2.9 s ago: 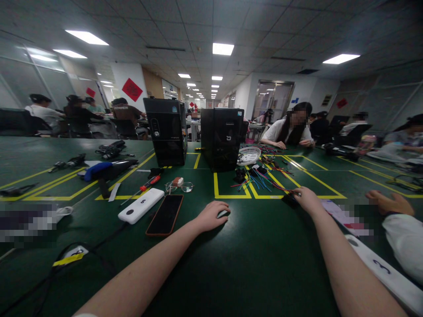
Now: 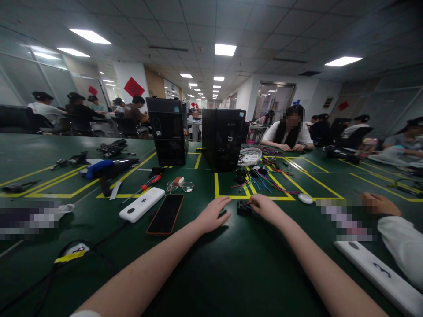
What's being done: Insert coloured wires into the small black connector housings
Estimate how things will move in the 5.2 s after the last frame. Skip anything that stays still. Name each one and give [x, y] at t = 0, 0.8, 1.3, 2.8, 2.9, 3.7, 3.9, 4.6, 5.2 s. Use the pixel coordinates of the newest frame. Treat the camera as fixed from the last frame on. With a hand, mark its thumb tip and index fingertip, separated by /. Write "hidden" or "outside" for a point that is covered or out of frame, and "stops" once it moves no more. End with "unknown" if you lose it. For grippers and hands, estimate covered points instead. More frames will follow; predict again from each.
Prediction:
black connector housing with coloured wires: [244, 208] [231, 215] [230, 215] [229, 214] [227, 214] [227, 213] stops
left hand: [230, 215]/[233, 200] [227, 208]/[231, 209] [227, 209]/[231, 210] [224, 206]/[227, 206] [224, 206]/[227, 206] [225, 207]/[226, 207] [225, 206]/[226, 207] [227, 218]/[230, 204] [228, 217]/[230, 204]
right hand: [253, 205]/[249, 206] [239, 213]/[235, 213] [238, 213]/[234, 214] [235, 213]/[229, 211] [233, 215]/[229, 214] [233, 218]/[228, 215] [232, 217]/[228, 214] [230, 214]/[226, 213] [230, 214]/[226, 212]

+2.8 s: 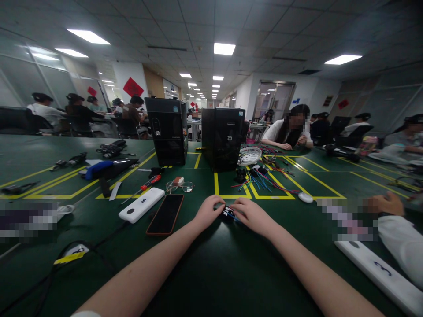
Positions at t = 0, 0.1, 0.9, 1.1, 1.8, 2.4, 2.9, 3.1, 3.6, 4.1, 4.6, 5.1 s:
black connector housing with coloured wires: [229, 213] [227, 213] [227, 213] [226, 212] [225, 210] [225, 210] [224, 210] [224, 209] [224, 207] [224, 208] [225, 209] [224, 205]
left hand: [224, 206]/[226, 205] [224, 205]/[227, 206] [225, 207]/[226, 207] [225, 206]/[226, 206] [227, 218]/[230, 203] [228, 217]/[230, 204] [228, 217]/[229, 204] [228, 217]/[229, 202] [228, 215]/[229, 199] [228, 216]/[229, 199] [228, 217]/[229, 204] [223, 210]/[223, 200]
right hand: [234, 212]/[229, 210] [233, 215]/[229, 214] [232, 218]/[228, 215] [232, 217]/[228, 213] [230, 213]/[226, 213] [230, 213]/[226, 212] [230, 212]/[226, 212] [230, 212]/[226, 212] [231, 211]/[226, 210] [230, 212]/[226, 210] [229, 211]/[226, 211] [226, 216]/[224, 217]

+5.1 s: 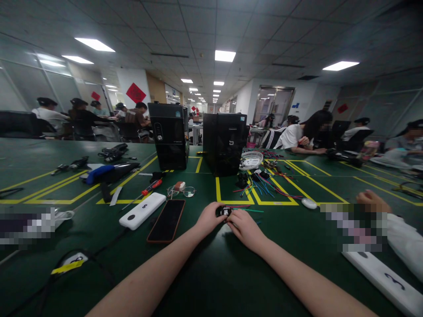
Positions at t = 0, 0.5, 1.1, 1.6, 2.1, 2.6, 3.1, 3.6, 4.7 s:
small black plug block: [219, 211] [221, 213] [221, 213] [223, 215] [223, 216] [220, 212] [219, 211] [220, 211] [225, 218]
left hand: [225, 216]/[226, 206] [227, 219]/[228, 207] [227, 220]/[228, 208] [230, 223]/[231, 211] [232, 224]/[233, 211] [226, 217]/[225, 208] [225, 215]/[224, 205] [226, 215]/[225, 206] [230, 221]/[233, 209]
right hand: [229, 223]/[227, 224] [237, 214]/[235, 213] [237, 215]/[235, 215] [236, 213]/[232, 208] [234, 213]/[232, 213] [234, 216]/[231, 216] [239, 233]/[234, 230] [241, 216]/[237, 216] unknown

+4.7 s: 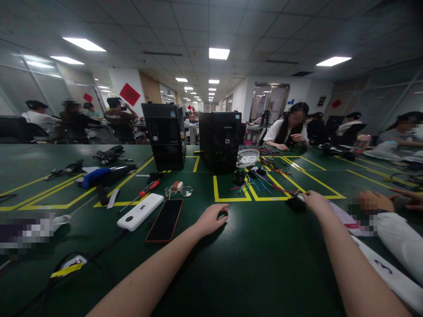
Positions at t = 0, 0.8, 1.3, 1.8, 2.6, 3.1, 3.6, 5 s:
black connector housing with coloured wires: hidden [295, 202] [294, 203] [299, 202] [296, 201] [296, 201] [297, 202] [266, 201]
left hand: [227, 218]/[230, 206] [227, 218]/[230, 212] stops

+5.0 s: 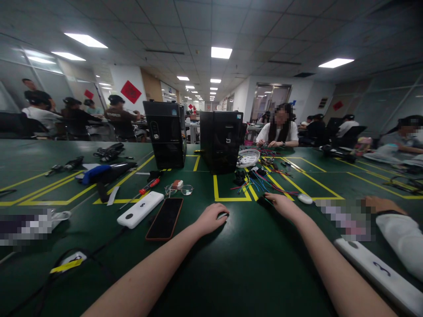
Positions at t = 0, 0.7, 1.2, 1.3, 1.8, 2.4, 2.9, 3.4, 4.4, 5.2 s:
black connector housing with coloured wires: [266, 202] [227, 217] [226, 217] [226, 218] [227, 218] [228, 216] [226, 214] stops
left hand: [227, 217]/[230, 214] [225, 209]/[226, 214] [226, 211]/[228, 210] [226, 211]/[228, 210] [226, 210]/[229, 211] [225, 209]/[228, 208] [226, 209]/[227, 206] [224, 209]/[226, 206] [225, 216]/[228, 206] [228, 218]/[229, 208]
right hand: [273, 202]/[262, 198] [237, 222]/[221, 217] [236, 219]/[226, 220] [236, 220]/[226, 220] [233, 224]/[226, 217] [235, 223]/[227, 219] [228, 225]/[221, 222] [229, 225]/[221, 218] [232, 214]/[226, 210] [231, 211]/[227, 212]

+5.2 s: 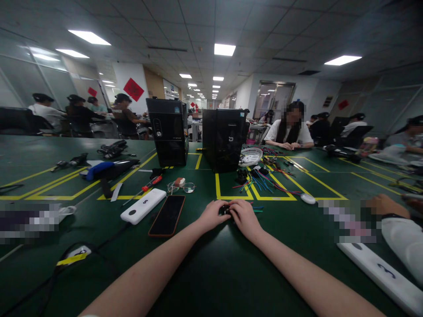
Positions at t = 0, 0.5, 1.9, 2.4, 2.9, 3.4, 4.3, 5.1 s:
left hand: [230, 216]/[231, 206] [225, 210]/[224, 202] [226, 211]/[223, 203] [228, 214]/[227, 204] [228, 214]/[227, 206] [226, 212]/[224, 203] [223, 204]/[223, 198] [217, 196]/[220, 196]
right hand: [233, 210]/[230, 210] [230, 217]/[226, 213] [234, 212]/[230, 211] [240, 207]/[237, 206] [237, 208]/[234, 210] [239, 206]/[236, 205] [236, 227]/[234, 226] [233, 217]/[231, 215]

